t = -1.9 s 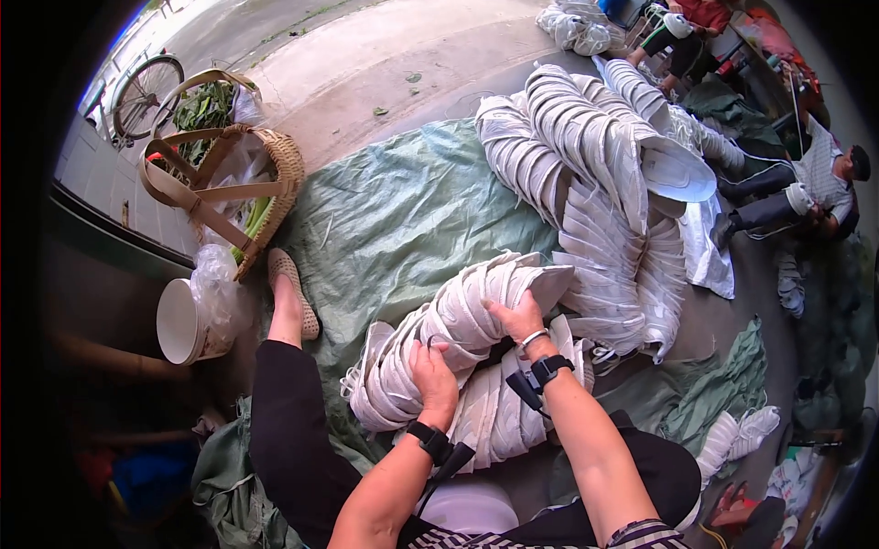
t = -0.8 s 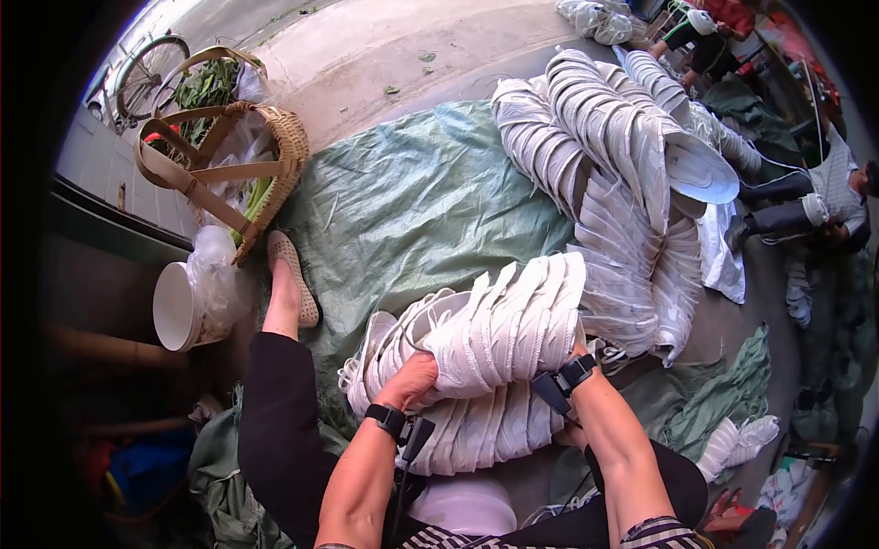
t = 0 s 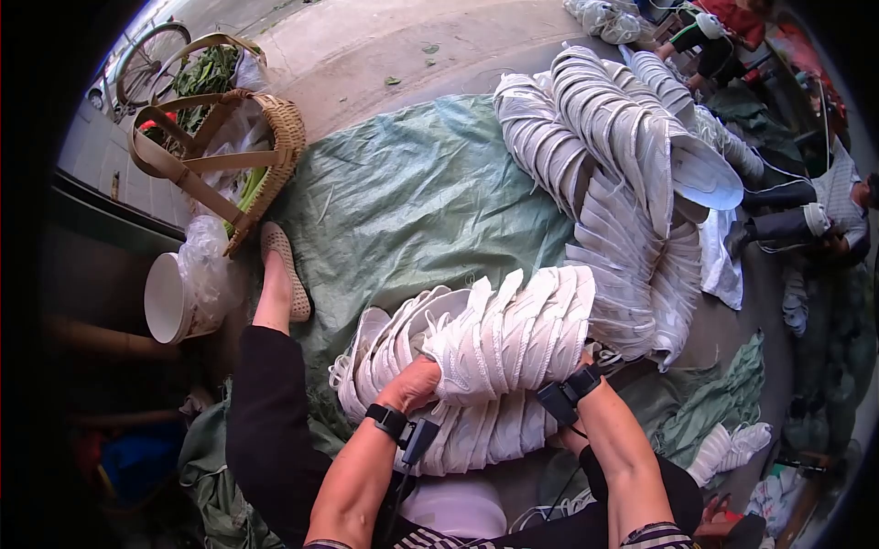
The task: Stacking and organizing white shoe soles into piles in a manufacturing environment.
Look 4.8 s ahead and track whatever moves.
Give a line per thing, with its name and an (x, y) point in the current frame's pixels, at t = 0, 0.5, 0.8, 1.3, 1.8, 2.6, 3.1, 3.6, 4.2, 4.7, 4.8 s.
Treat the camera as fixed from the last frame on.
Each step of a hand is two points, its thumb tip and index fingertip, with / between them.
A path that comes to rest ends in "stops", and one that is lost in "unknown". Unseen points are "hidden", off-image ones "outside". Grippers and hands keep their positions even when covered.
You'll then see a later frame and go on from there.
stack of white shoe uppers: (477, 339) (479, 339) (478, 341) (475, 341) (446, 332) (451, 326) (458, 314) (466, 309) (455, 327) stops
stack of white shoe uppers: (488, 430) (488, 430) (488, 430) (488, 430) (488, 430) (488, 430) (488, 430) (488, 430) (541, 400) stops
grey tying strap: hidden hidden hidden hidden hidden (564, 378) (603, 369) (567, 334) stops
left hand: (467, 366)/(476, 345) (470, 351)/(474, 328) (468, 350)/(470, 325) (446, 340)/(454, 334) (409, 338)/(414, 317) (505, 372)/(511, 359) (500, 365)/(494, 368) (508, 365)/(508, 362) (539, 418)/(564, 408) (527, 418)/(540, 412) (528, 419)/(540, 414)
right hand: (525, 325)/(511, 322) (523, 332)/(510, 329) (524, 337)/(511, 335) (518, 339)/(506, 338) (472, 343)/(472, 339) (592, 363)/(584, 369) (671, 351)/(662, 349) (598, 370)/(595, 369) (533, 435)/(531, 418) (575, 421)/(569, 413) (569, 424)/(564, 415)

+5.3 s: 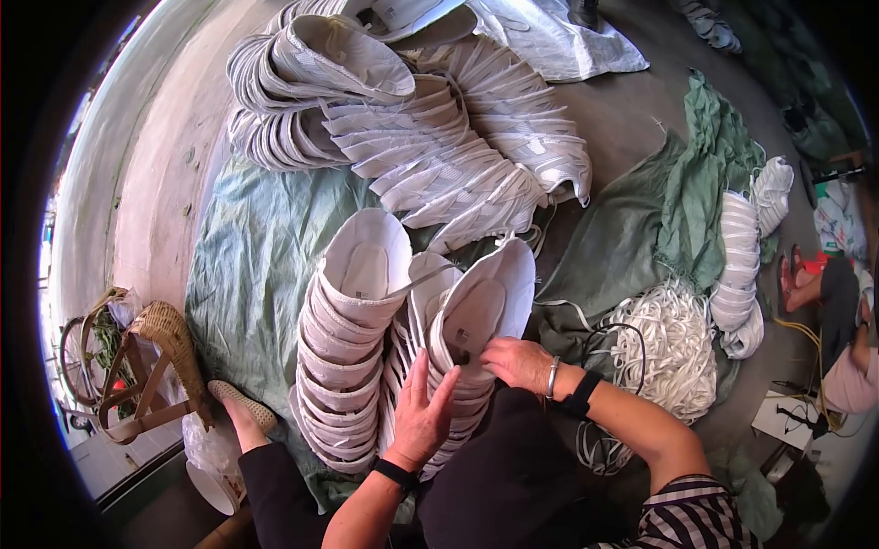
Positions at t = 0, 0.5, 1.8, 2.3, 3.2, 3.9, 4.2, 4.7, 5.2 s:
stack of white shoe uppers: (457, 360) (429, 364) (442, 363) (440, 361) (441, 361) (440, 363) (437, 362) (430, 365) (447, 349)
grey tying strap: (419, 280) (419, 280) (419, 280) (419, 280) (419, 280) (419, 280) (419, 280) (469, 384) (412, 266)
left hand: (441, 403)/(449, 378) (458, 432)/(453, 403) (442, 446)/(440, 438) (452, 443)/(450, 429) (447, 439)/(445, 429) (442, 440)/(442, 428) (443, 438)/(443, 424) (466, 399)/(460, 393) (464, 386)/(462, 390)
right hand: (497, 362)/(488, 360) (467, 361)/(471, 332) (490, 363)/(484, 337) (466, 402)/(463, 402) (470, 398)/(479, 391) (466, 388)/(469, 385) (461, 388)/(464, 384) (473, 378)/(474, 382) (473, 322)/(468, 323)

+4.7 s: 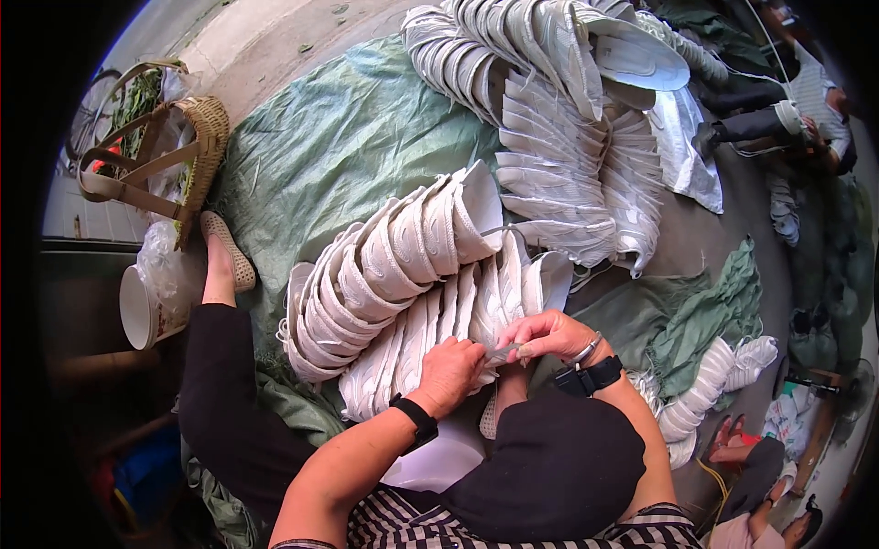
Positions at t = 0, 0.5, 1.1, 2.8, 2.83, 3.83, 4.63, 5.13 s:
stack of white shoe uppers: (385, 268) (385, 268) (385, 268) (401, 245) (402, 244) (399, 237) (408, 242) (392, 248)
stack of white shoe uppers: (453, 323) (465, 320) (468, 326) (460, 348) stops
grey tying strap: (497, 353) (497, 234) (497, 234) (527, 267) (533, 265) hidden (510, 284) (461, 267)
left hand: (482, 365)/(479, 358) (476, 356)/(469, 358) (456, 327)/(457, 338) (469, 266)/(488, 239) (466, 264)/(483, 241) (447, 273)/(459, 264) (492, 289)/(498, 284) (454, 232)/(462, 258)
right hand: (525, 345)/(521, 349) (508, 310)/(498, 308) (498, 318)/(490, 316) (535, 261)/(534, 258) (540, 258)/(537, 256) (462, 235)/(461, 234) (556, 221)/(558, 236) (505, 230)/(512, 222)

